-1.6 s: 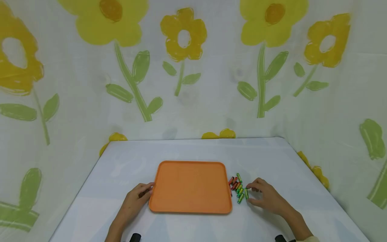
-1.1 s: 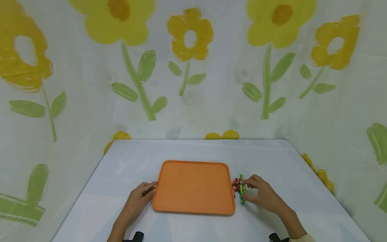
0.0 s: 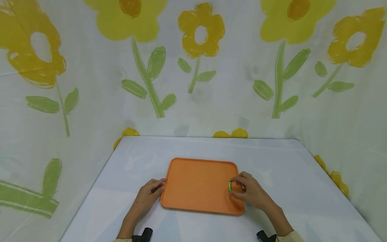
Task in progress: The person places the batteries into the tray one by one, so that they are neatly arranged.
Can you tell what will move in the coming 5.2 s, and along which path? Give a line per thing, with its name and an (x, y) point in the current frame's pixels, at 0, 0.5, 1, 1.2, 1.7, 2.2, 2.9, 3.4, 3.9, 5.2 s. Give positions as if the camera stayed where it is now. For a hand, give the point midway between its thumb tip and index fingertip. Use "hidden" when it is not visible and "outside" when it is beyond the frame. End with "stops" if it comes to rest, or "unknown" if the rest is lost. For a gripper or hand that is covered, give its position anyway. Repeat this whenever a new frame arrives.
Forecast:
green and yellow battery: (230, 186) (221, 186) (213, 186) (210, 186) (201, 185) (191, 186) (181, 186) (176, 184) (172, 184) (167, 183)
right hand: (229, 189) (220, 189) (212, 188) (209, 189) (198, 189) (188, 189) (179, 188) (173, 187) (170, 187) (165, 186)

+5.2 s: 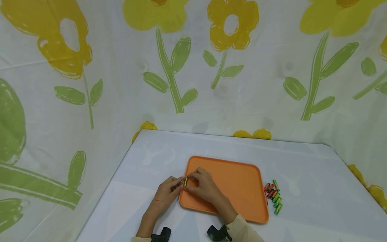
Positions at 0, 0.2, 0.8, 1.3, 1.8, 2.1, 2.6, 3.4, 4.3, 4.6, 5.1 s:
green and yellow battery: (278, 209) (278, 209) (278, 209) (278, 209) (278, 209) (278, 209) (278, 209) (278, 209) (279, 206) (276, 205) (267, 201)
right hand: (184, 185) (185, 185) (193, 185) (213, 188) (233, 192) (244, 195) (259, 200) (272, 205) (276, 207) (274, 207) (264, 204)

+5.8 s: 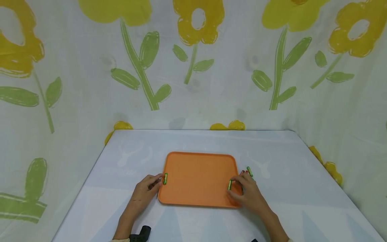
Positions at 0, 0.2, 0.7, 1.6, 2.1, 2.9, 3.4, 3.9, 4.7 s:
green and yellow battery: (230, 185) (227, 184) (221, 182) (206, 180) (200, 179) (187, 179) (182, 179) (177, 178) (172, 178)
right hand: (228, 188) (225, 188) (219, 185) (204, 182) (198, 183) (185, 182) (179, 182) (174, 181) (169, 181)

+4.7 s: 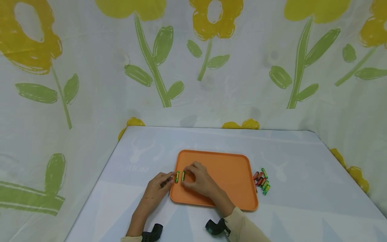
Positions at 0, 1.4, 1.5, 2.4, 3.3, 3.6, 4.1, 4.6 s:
right hand: (181, 179) (183, 179) (185, 179) (205, 183) (219, 184) (222, 184) (227, 183) (233, 183)

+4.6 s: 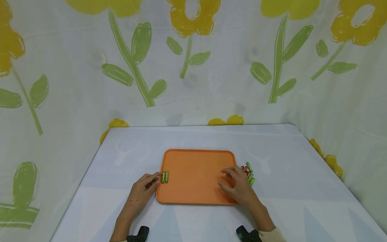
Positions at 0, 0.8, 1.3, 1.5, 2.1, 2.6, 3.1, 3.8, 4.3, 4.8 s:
right hand: (219, 179) (226, 179) (232, 178) (234, 178) (239, 178) (242, 178) (246, 179) (249, 181) (251, 182) (251, 184)

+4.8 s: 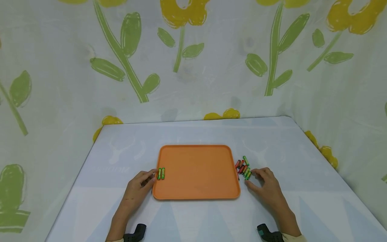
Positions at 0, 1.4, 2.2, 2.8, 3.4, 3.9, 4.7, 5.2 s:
green and yellow battery: (248, 175) (235, 172) (227, 171) (221, 170) (214, 169) (209, 168) (202, 168) (196, 170)
right hand: (248, 178) (234, 175) (225, 175) (219, 173) (214, 173) (209, 172) (201, 172) (196, 173)

